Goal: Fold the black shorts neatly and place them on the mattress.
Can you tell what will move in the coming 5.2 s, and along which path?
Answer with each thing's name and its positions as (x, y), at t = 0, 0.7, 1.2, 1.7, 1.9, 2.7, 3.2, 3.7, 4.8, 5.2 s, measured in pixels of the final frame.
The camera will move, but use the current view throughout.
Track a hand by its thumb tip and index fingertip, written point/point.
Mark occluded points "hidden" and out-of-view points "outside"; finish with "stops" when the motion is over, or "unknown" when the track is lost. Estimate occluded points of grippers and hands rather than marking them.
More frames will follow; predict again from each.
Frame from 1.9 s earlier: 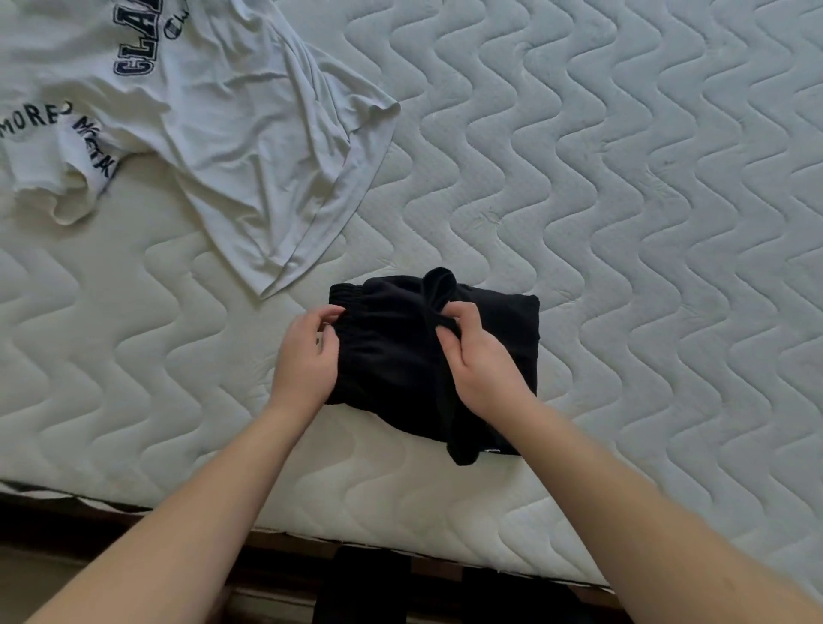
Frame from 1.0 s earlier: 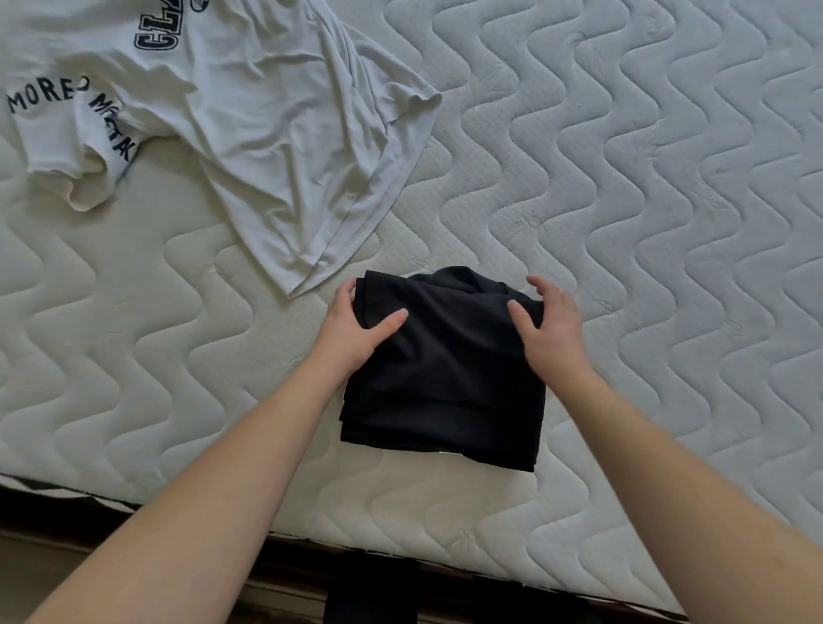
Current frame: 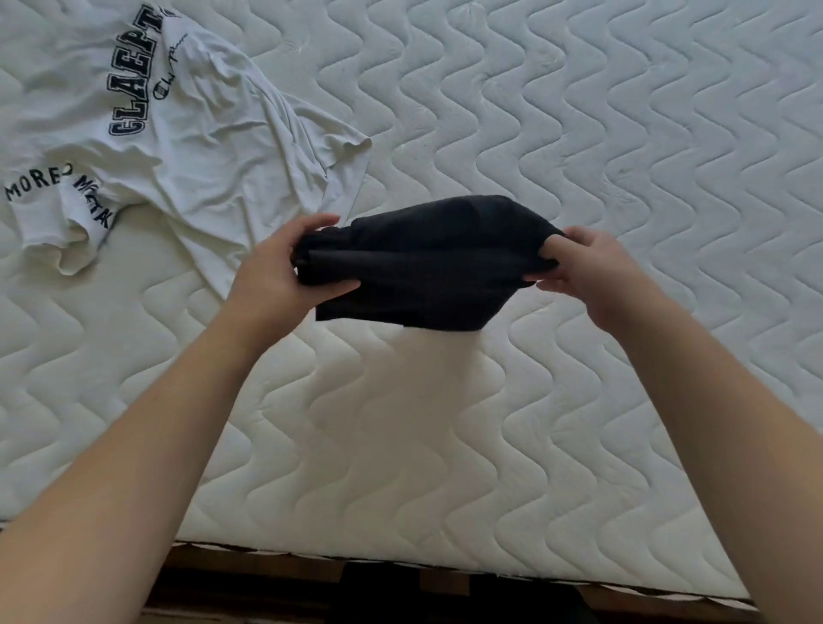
black shorts: (427, 264) (468, 318) (464, 313) (461, 316) (462, 314) (480, 323) (489, 318) (486, 309) (482, 312) (489, 309)
left hand: (357, 283)/(343, 224) (413, 393)/(398, 351) (411, 308)/(400, 308) (428, 333)/(396, 320) (425, 334)/(393, 318) (501, 253)/(479, 243) (514, 242)/(504, 231) (530, 238)/(527, 217) (447, 304)/(429, 265) (452, 291)/(433, 256)
right hand: (541, 249)/(534, 249) (534, 383)/(529, 391) (508, 343)/(506, 339) (541, 328)/(518, 339) (553, 325)/(528, 334) (554, 337)/(541, 335) (565, 337)/(559, 348) (560, 323)/(572, 333) (499, 273)/(521, 235) (537, 260)/(566, 229)

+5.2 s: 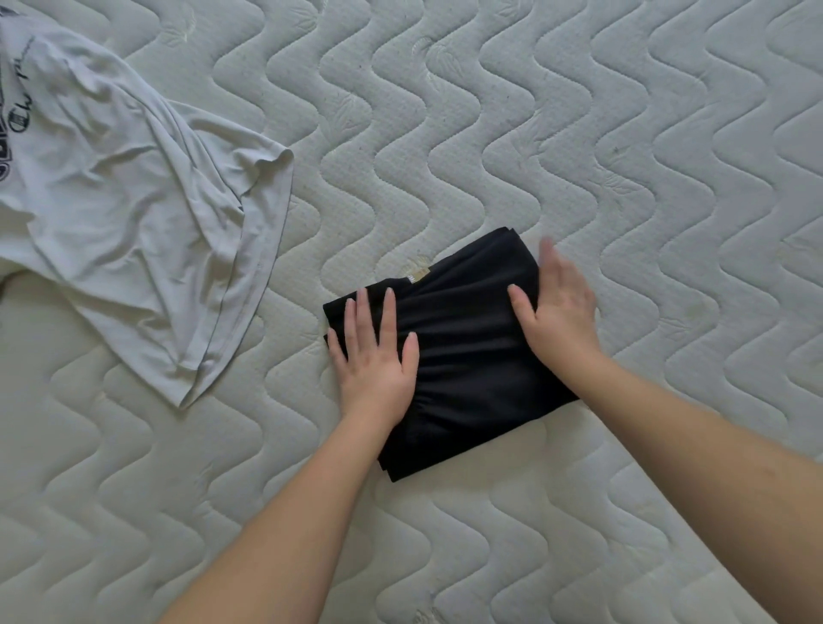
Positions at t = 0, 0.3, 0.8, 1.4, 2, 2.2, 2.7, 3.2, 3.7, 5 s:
black shorts: (460, 354) (460, 352) (460, 356) (426, 542) hidden hidden hidden hidden hidden hidden
left hand: (412, 337)/(385, 294) (363, 356)/(324, 360) (407, 380)/(370, 367) (332, 534)/(286, 468) unknown
right hand: (515, 285)/(548, 239) (512, 310)/(531, 303) (520, 320)/(531, 282) (535, 527)/(583, 452) unknown

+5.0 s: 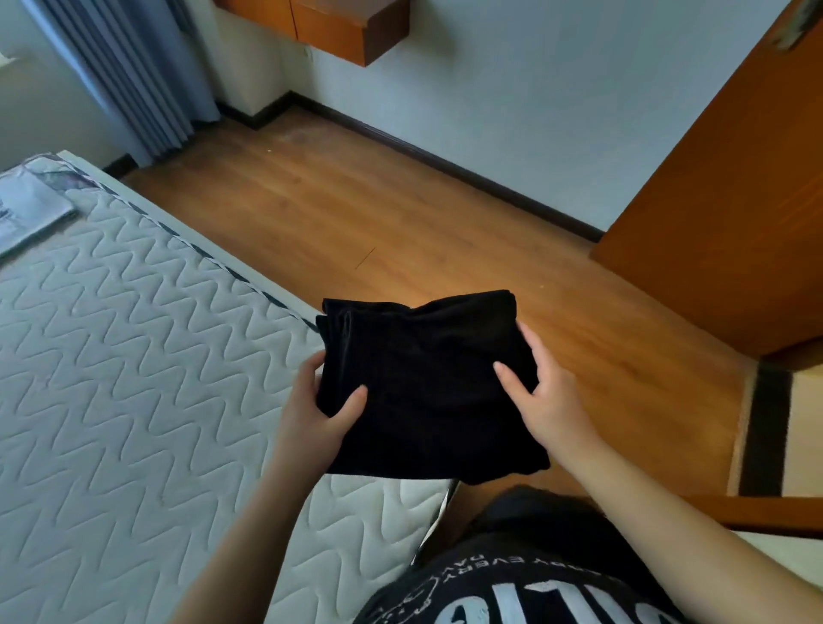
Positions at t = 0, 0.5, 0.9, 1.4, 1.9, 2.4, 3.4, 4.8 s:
black shorts: (431, 386) (501, 264) (563, 173) (534, 136) (404, 102) (313, 57) outside outside
left hand: (365, 389)/(342, 355) (455, 265)/(437, 237) (531, 170)/(507, 149) (500, 139)/(475, 124) (365, 111)/(343, 96) (275, 59)/(254, 42) (117, 8)/outside outside
right hand: (494, 362)/(514, 316) (546, 247)/(556, 218) (597, 163)/(597, 143) (564, 116)/(561, 95) (429, 71)/(424, 55) (338, 34)/(335, 19) outside outside

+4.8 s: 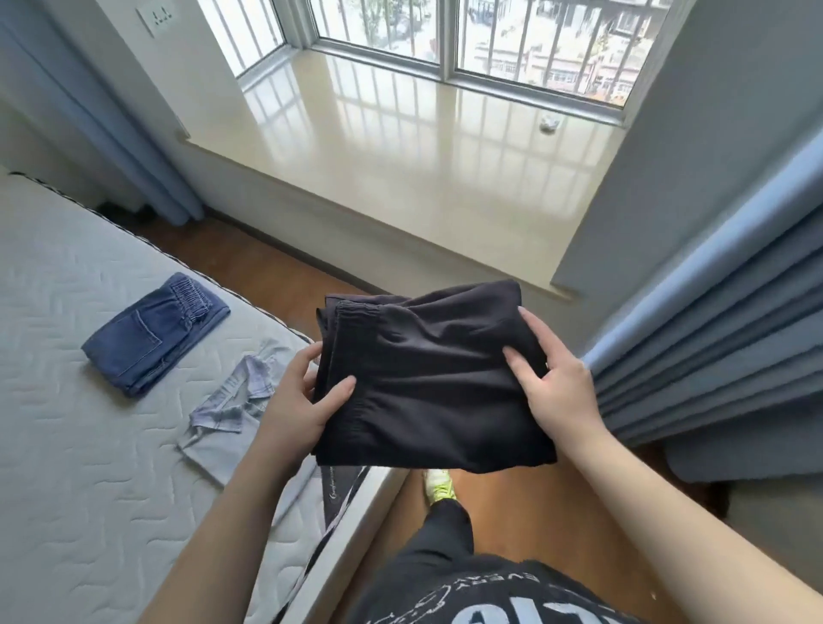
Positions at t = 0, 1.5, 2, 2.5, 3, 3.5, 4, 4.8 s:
black shorts: (433, 377) (274, 172) (182, 184) (125, 206) (124, 276) (138, 311) stops
left hand: (354, 380)/(340, 345) (229, 195)/(201, 189) (137, 209)/(111, 204) (90, 227)/(72, 243) (93, 310)/(72, 315) (116, 333)/(95, 348) (106, 335)/(88, 343) (120, 352)/(96, 362)
right hand: (506, 347)/(517, 307) (298, 130)/(287, 114) (204, 143)/(188, 129) (144, 179)/(130, 172) (155, 253)/(153, 252) (156, 284)/(168, 283) (157, 283)/(158, 279) (185, 304)/(204, 299)

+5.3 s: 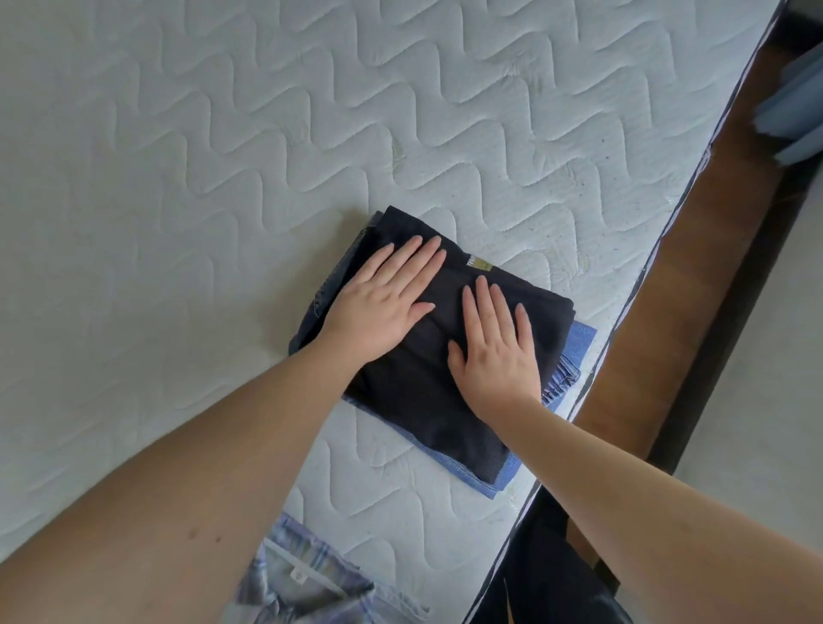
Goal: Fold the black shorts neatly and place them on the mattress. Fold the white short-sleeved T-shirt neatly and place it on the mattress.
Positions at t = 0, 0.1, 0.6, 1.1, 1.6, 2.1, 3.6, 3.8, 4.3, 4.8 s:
left hand: (430, 298)/(431, 249) (417, 296)/(420, 250) (389, 306)/(378, 257) (379, 378)/(375, 332) (391, 543)/(375, 491) outside unknown
right hand: (455, 342)/(473, 290) (456, 339)/(489, 287) (451, 390)/(484, 338) (464, 441)/(478, 389) (463, 556)/(462, 510) outside unknown

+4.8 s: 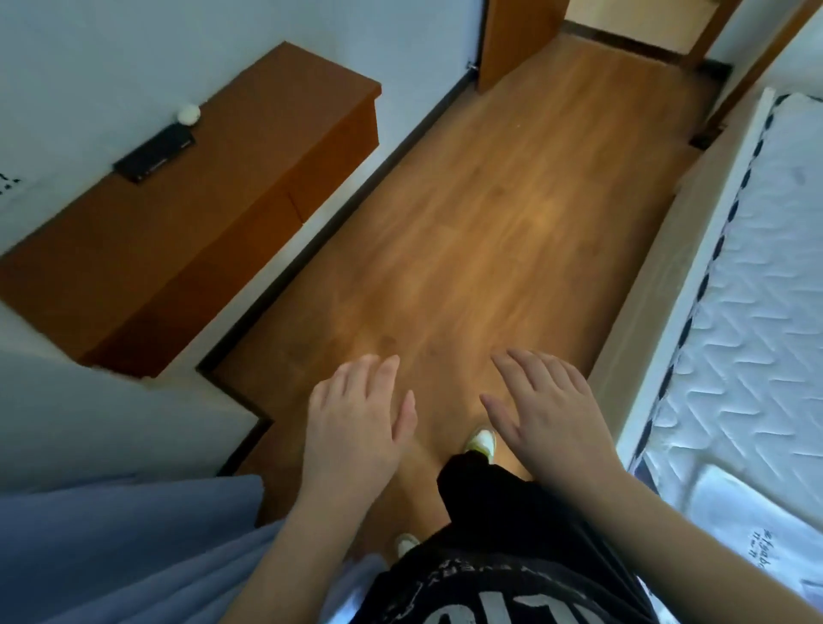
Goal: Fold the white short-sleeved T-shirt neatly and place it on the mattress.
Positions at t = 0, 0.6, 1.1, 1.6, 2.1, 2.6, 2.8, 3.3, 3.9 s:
left hand: (406, 394)/(388, 364) (529, 186)/(524, 165) (554, 26)/(549, 27) outside outside outside outside outside outside
right hand: (486, 392)/(501, 364) (567, 189)/(574, 195) (578, 40)/(585, 55) outside outside outside outside outside outside

